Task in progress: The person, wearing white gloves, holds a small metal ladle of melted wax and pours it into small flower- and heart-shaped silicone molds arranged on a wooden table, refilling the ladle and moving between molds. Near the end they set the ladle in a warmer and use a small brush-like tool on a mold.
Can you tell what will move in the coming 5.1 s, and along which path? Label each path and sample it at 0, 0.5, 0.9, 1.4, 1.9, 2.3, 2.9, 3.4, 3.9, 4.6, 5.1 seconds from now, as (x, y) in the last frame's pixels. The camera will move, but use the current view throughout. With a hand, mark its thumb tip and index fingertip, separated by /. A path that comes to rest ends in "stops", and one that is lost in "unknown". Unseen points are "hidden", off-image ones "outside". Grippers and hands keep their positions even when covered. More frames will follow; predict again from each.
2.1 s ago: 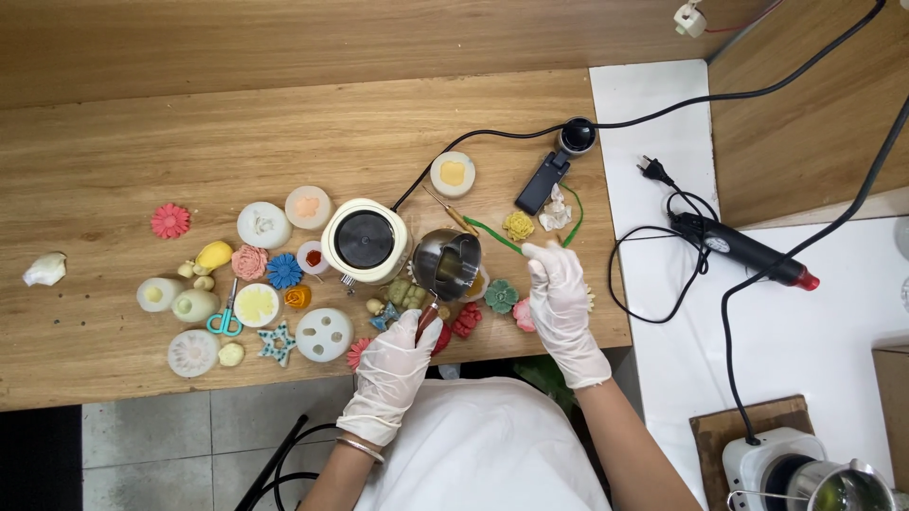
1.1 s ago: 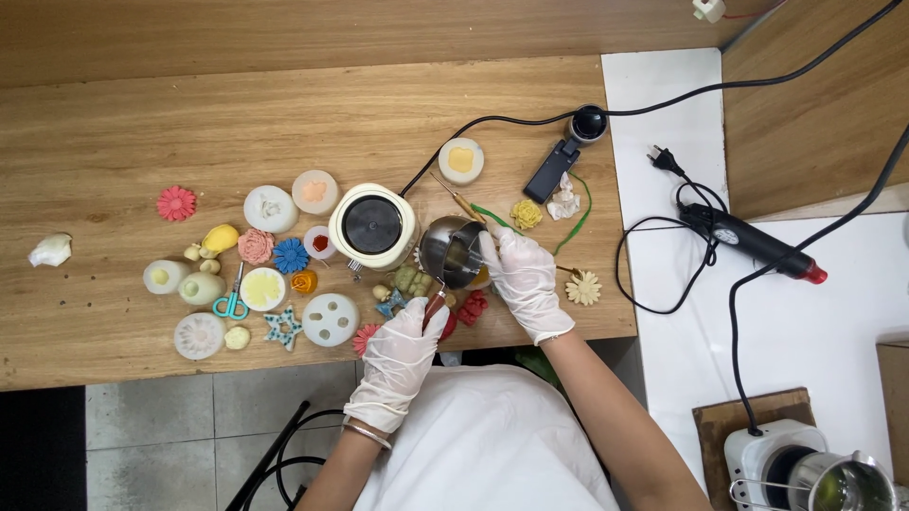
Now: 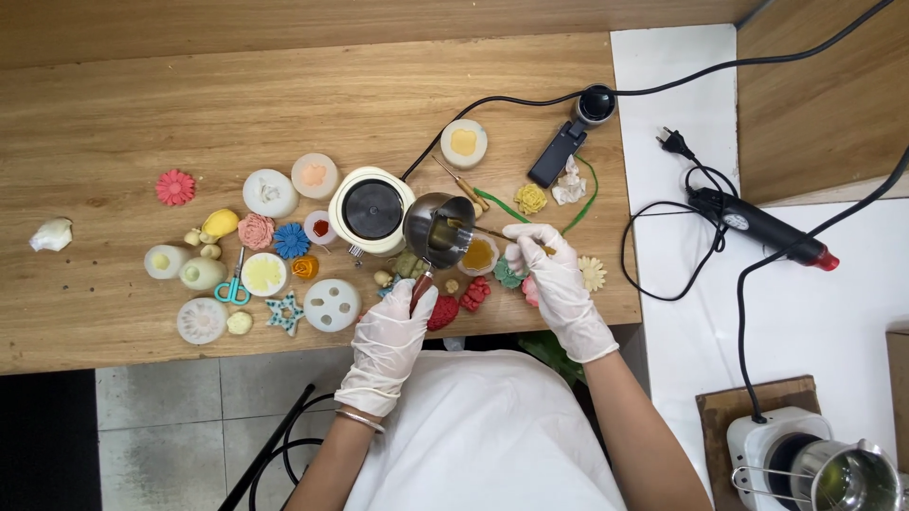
small gold spoon: (491, 233) (484, 240) (505, 244) (500, 242) (483, 248) (503, 249) (485, 235) (472, 247) (503, 245) (476, 240) (492, 247)
left hand: (430, 292)/(418, 294) (431, 292)/(417, 292) (425, 289)/(413, 292) (425, 288)/(414, 290) (426, 291)/(416, 296) (419, 288)/(409, 288) (423, 286)/(412, 290) (422, 286)/(411, 289) (415, 282)/(402, 283) (423, 291)/(412, 291) (417, 288)/(406, 290)
right hand: (524, 238)/(509, 235) (522, 234)/(504, 238) (551, 242)/(532, 243) (536, 257)/(521, 251) (521, 243)/(500, 244) (552, 247)/(529, 247) (529, 243)/(508, 240) (515, 242)/(492, 244) (547, 248)/(527, 248) (515, 236)/(492, 238) (544, 246)/(519, 245)

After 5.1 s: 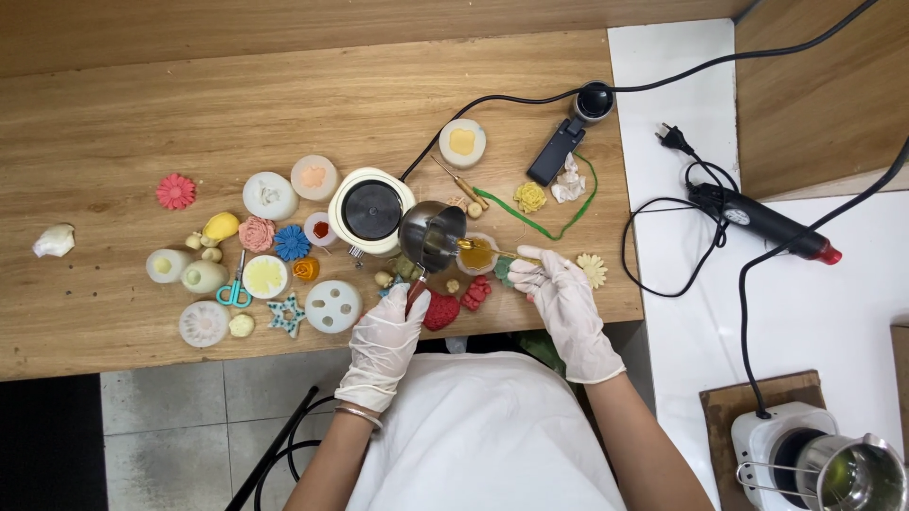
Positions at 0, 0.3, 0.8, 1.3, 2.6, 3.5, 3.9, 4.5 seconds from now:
small gold spoon: (497, 253) (505, 255) (482, 245) (497, 255) (486, 255) (497, 254) (475, 253) (507, 269)
right hand: (549, 252)/(524, 251) (548, 265)/(527, 262) (523, 246)/(499, 245) (549, 257)/(521, 255) (535, 249)/(508, 254) (553, 257)/(526, 256) (516, 256)/(492, 256) (558, 278)/(538, 275)

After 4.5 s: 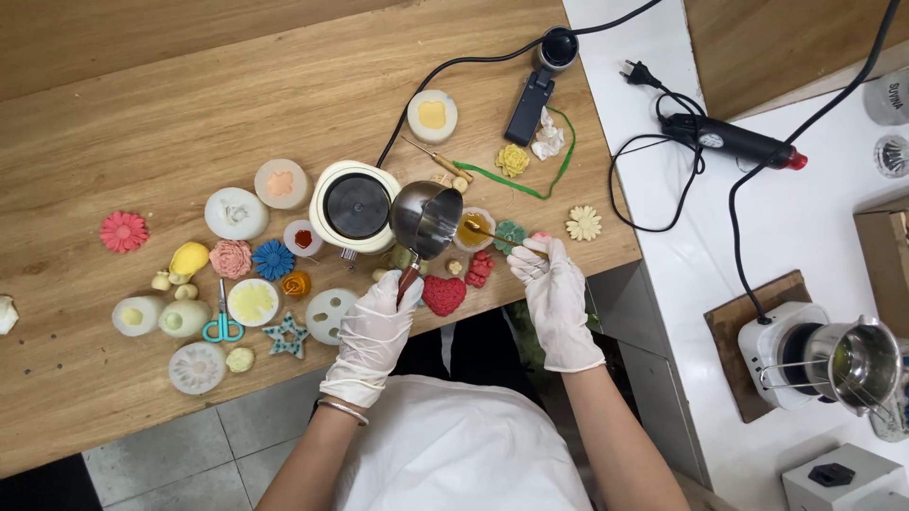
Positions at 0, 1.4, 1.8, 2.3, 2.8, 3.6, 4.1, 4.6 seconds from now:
small gold spoon: (506, 240) (468, 240) (505, 237) (494, 245) (464, 242) (501, 240) (476, 222) (460, 236)
right hand: (558, 238)/(537, 239) (525, 246)/(499, 244) (558, 241)/(539, 238) (556, 246)/(526, 245) (514, 249)/(488, 245) (556, 246)/(527, 244) (538, 231)/(506, 228) (518, 243)/(489, 239)

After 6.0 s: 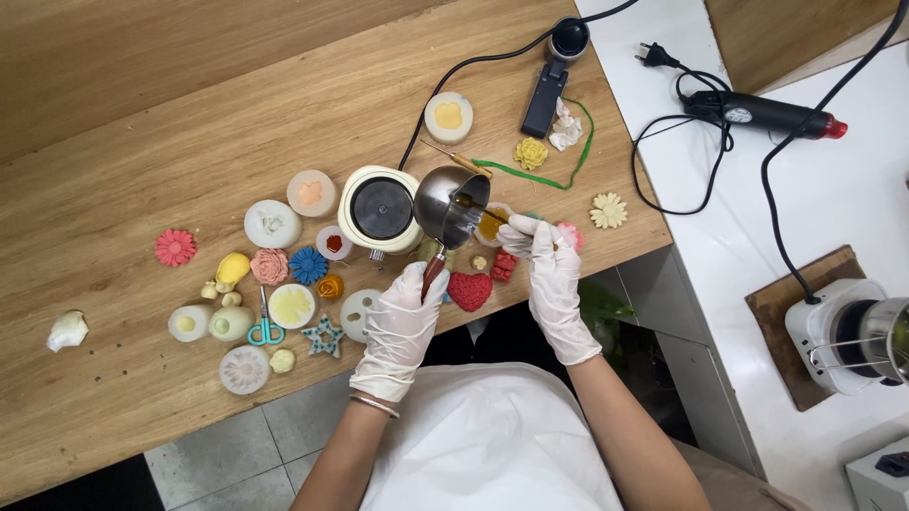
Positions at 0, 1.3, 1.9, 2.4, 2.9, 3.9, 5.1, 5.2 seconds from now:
small gold spoon: (493, 216) (519, 240) (500, 230) (515, 232) (530, 235) (493, 248) (487, 222) (487, 227)
right hand: (543, 226)/(515, 222) (584, 239)/(551, 239) (549, 232)/(518, 231) (577, 234)/(553, 234) (596, 249)/(565, 243) (538, 243)/(507, 245) (539, 235)/(511, 229) (534, 238)/(507, 233)

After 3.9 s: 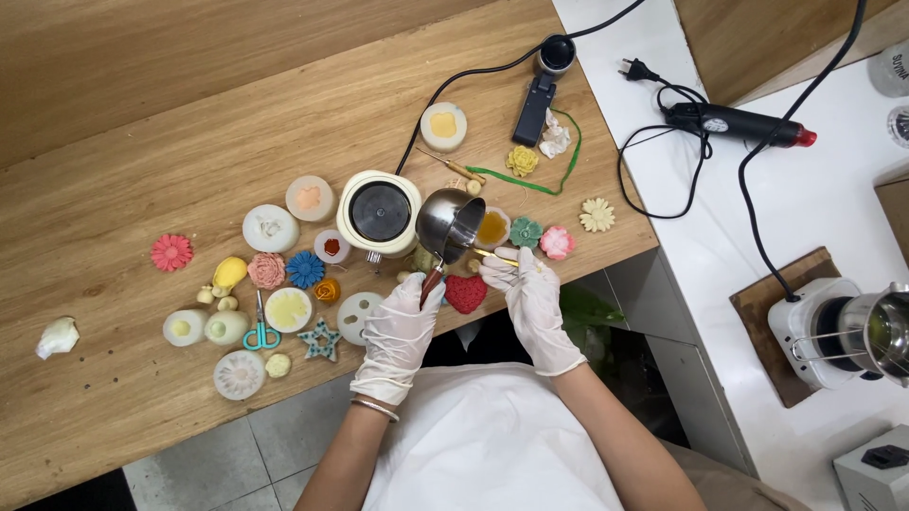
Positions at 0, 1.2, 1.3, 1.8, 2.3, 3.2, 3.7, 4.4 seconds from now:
small steel ladle pot with wooden handle: (450, 226) (441, 218) (441, 218) (439, 226) (432, 219) (436, 214) (419, 217) (407, 213)
small gold spoon: (486, 254) (480, 228) (479, 233) (479, 260) (521, 248) (478, 253) (524, 240) (473, 198)
left hand: (438, 286)/(425, 284) (434, 286)/(427, 286) (436, 286)/(427, 287) (433, 289)/(425, 291) (426, 283)/(415, 275) (427, 281)/(417, 274) (414, 277)/(419, 278) (405, 285)/(410, 285)
right hand: (528, 248)/(499, 251) (529, 240)/(503, 235) (525, 242)/(499, 239) (521, 250)/(491, 258) (581, 258)/(553, 254) (527, 247)/(497, 253) (583, 243)/(557, 244) (470, 227)/(470, 211)

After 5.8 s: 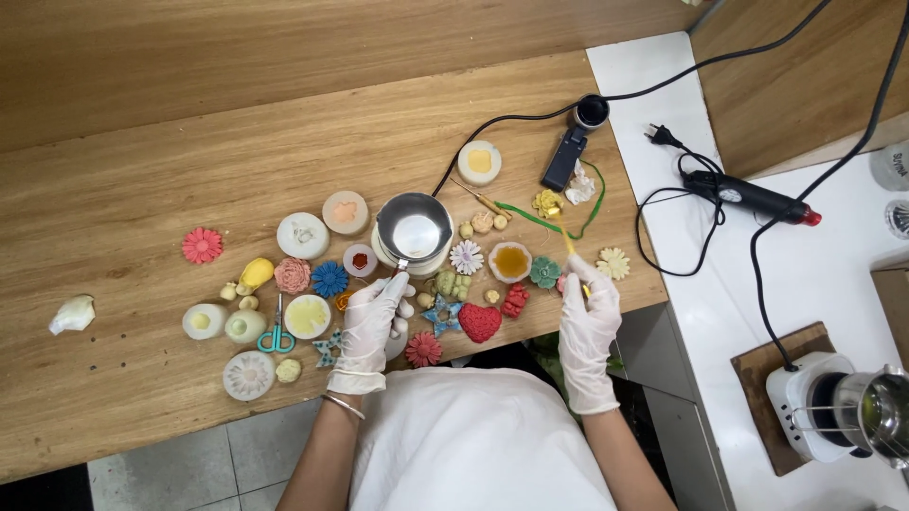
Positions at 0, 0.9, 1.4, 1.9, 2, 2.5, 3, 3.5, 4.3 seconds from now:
small gold spoon: (567, 241) (441, 269) stops
red wax heart: (479, 322) (479, 322) (505, 329) (513, 364) (518, 371) (418, 271) (418, 255) stops
red wax figurine: (514, 299) (514, 299) (527, 319) (565, 343) (566, 340) (554, 345) (484, 365) (383, 384) (402, 334)
left hand: (402, 278)/(411, 293) (421, 341)/(418, 328) (491, 343)/(496, 317) (510, 382)/(494, 357) (523, 387)/(503, 369) (428, 277)/(410, 279) (470, 360)/(459, 327) (420, 386)/(424, 363) (436, 338)/(425, 330)
right hand: (571, 277)/(572, 262) (527, 317)/(537, 306) (520, 327)/(540, 322) (577, 342)/(550, 340) (576, 338)/(549, 337) (566, 341)/(546, 342) (483, 371)/(491, 348) (423, 374)/(414, 338) (444, 327)/(445, 318)

